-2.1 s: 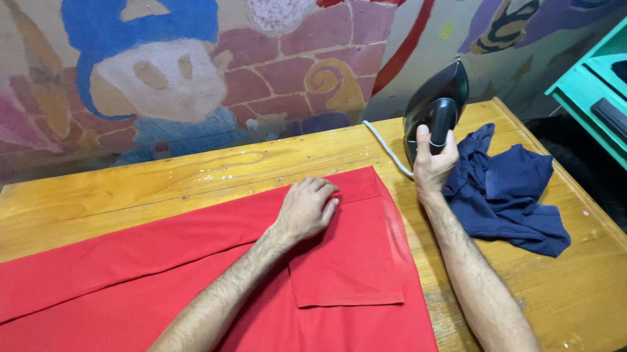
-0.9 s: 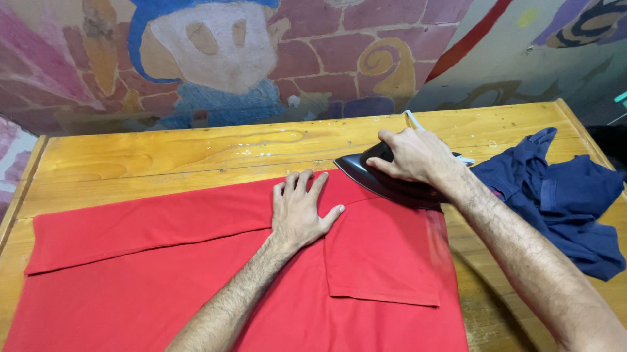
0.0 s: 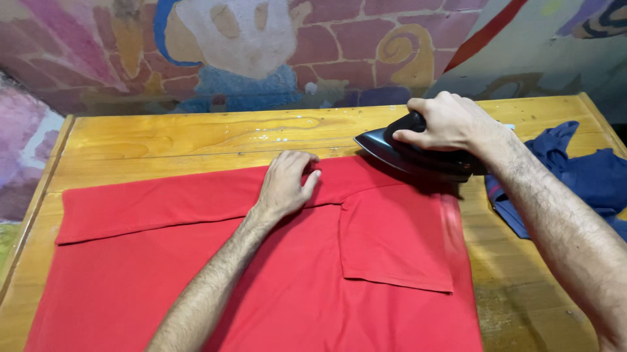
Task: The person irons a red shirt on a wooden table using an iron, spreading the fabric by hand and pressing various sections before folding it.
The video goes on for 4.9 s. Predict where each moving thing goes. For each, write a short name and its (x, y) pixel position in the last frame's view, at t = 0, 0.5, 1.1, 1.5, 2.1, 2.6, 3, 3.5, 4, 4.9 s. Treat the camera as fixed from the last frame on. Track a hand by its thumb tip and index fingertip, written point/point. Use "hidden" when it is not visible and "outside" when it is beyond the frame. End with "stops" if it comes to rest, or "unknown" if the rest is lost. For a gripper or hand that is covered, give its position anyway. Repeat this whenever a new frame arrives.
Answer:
black clothes iron: (419, 154) (339, 178) (363, 163) (395, 161) (436, 165) (412, 212) (430, 227) (463, 246) (490, 241) (464, 172)
left hand: (319, 175)/(314, 160) (298, 202)/(271, 158) (298, 201)/(280, 161) (298, 201)/(282, 162) (321, 193)/(319, 170) (366, 207)/(367, 186) (367, 222)/(368, 183) (368, 222)/(369, 182) (388, 219)/(386, 185) (376, 204)/(356, 170)
right hand: (398, 137)/(420, 118) (315, 175)/(331, 154) (339, 147)/(360, 130) (370, 143)/(391, 127) (415, 163)/(432, 142) (398, 223)/(405, 200) (429, 246)/(432, 222) (476, 272)/(464, 247) (490, 253)/(477, 223) (444, 149)/(455, 133)

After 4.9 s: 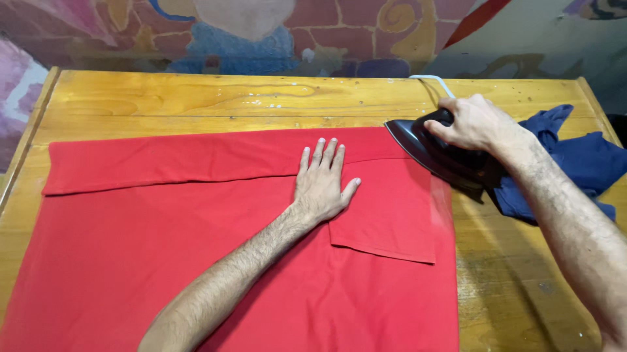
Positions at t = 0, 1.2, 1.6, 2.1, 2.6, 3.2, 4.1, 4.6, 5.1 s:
black clothes iron: (446, 152) (312, 145) (334, 141) (359, 123) (256, 159) (281, 149) (271, 143) (217, 171) (255, 160)
left hand: (356, 181)/(339, 145) (272, 174)/(242, 126) (272, 174)/(244, 127) (237, 158)/(227, 132) (219, 177)/(192, 134) (219, 178)/(192, 133) (175, 182)/(162, 145) (167, 191)/(144, 148) (168, 192)/(145, 150)
right hand: (428, 126)/(440, 112) (291, 132)/(308, 120) (313, 119)/(331, 107) (331, 108)/(352, 91) (231, 147)/(252, 132) (254, 131)/(276, 117) (244, 126)/(267, 110) (180, 161)/(205, 142) (225, 136)/(251, 123)

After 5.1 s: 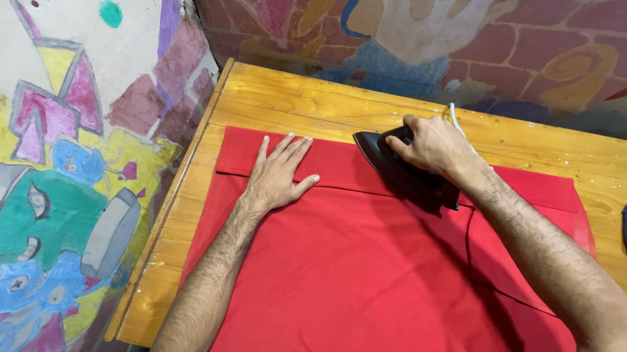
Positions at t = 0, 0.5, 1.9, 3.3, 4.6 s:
black clothes iron: (409, 169) (436, 164) (388, 163) (272, 162) (267, 139)
left hand: (316, 179)/(307, 137) (293, 167)/(283, 135) (289, 176)/(269, 133) (215, 182)/(200, 128) (213, 184)/(217, 145)
right hand: (389, 141)/(411, 133) (411, 144)/(431, 128) (366, 135)/(390, 129) (245, 160)/(262, 141) (235, 124)/(258, 109)

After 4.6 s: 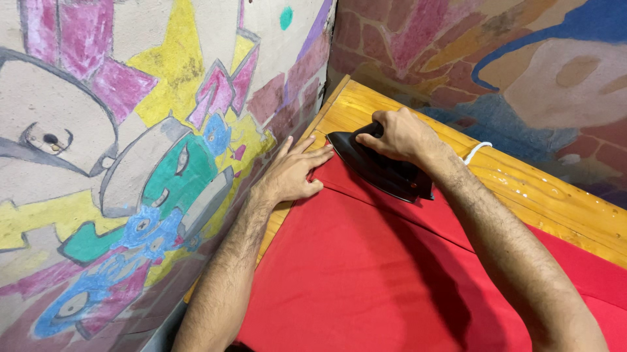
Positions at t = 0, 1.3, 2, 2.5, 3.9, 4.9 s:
black clothes iron: (382, 162) (469, 202) (515, 220) (564, 243) outside outside
left hand: (317, 187)/(331, 153) (318, 184)/(337, 151) (431, 202)/(429, 172) (453, 224)/(446, 180) (577, 302)/(583, 253) outside
right hand: (360, 140)/(382, 132) (447, 178)/(469, 170) (492, 196)/(508, 181) (542, 221)/(555, 198) outside outside

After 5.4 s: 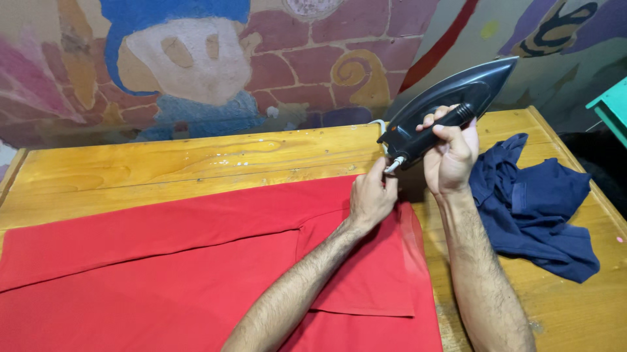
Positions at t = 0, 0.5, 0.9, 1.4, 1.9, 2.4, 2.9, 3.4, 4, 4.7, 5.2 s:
black clothes iron: (441, 110) (461, 116) (454, 125) (451, 127) (450, 127) (447, 134) stops
red shirt: (211, 303) (211, 303) (211, 303) (211, 303) (211, 303) (211, 303) (215, 304) (222, 271) (220, 238) (221, 233) (224, 230)
left hand: (390, 176)/(390, 166) (389, 185)/(385, 158) (400, 191)/(393, 166) (400, 193)/(391, 169) (397, 193)/(389, 172) (346, 202)/(340, 184) (198, 237)/(177, 201) (203, 206)/(185, 171) (202, 174)/(184, 142) (197, 179)/(181, 153) (171, 252)/(161, 221)
right hand: (441, 129)/(452, 110) (403, 137)/(421, 124) (398, 140)/(416, 131) (400, 140)/(415, 131) (402, 145)/(417, 132) (370, 161)/(385, 165) (295, 227)/(295, 192) unknown

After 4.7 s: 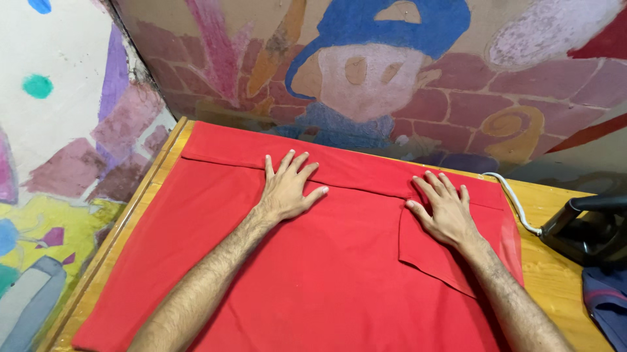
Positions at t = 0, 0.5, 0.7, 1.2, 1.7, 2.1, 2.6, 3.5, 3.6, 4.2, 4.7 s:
red shirt: (313, 244) (320, 245) (320, 247) (313, 262) (307, 277) (313, 273) (310, 265) (312, 263) (317, 264) (317, 259) (313, 255)
left hand: (325, 193)/(314, 164) (292, 255)/(289, 223) (281, 272)/(279, 241) outside/(349, 341) outside outside outside outside outside/(482, 348) (470, 294)/(461, 286) (464, 265)/(485, 257)
right hand: (408, 206)/(417, 178) (363, 267)/(364, 235) (355, 289)/(355, 256) (385, 342)/(383, 313) outside/(472, 344) outside outside outside outside outside/(528, 348) (524, 347)/(524, 344)

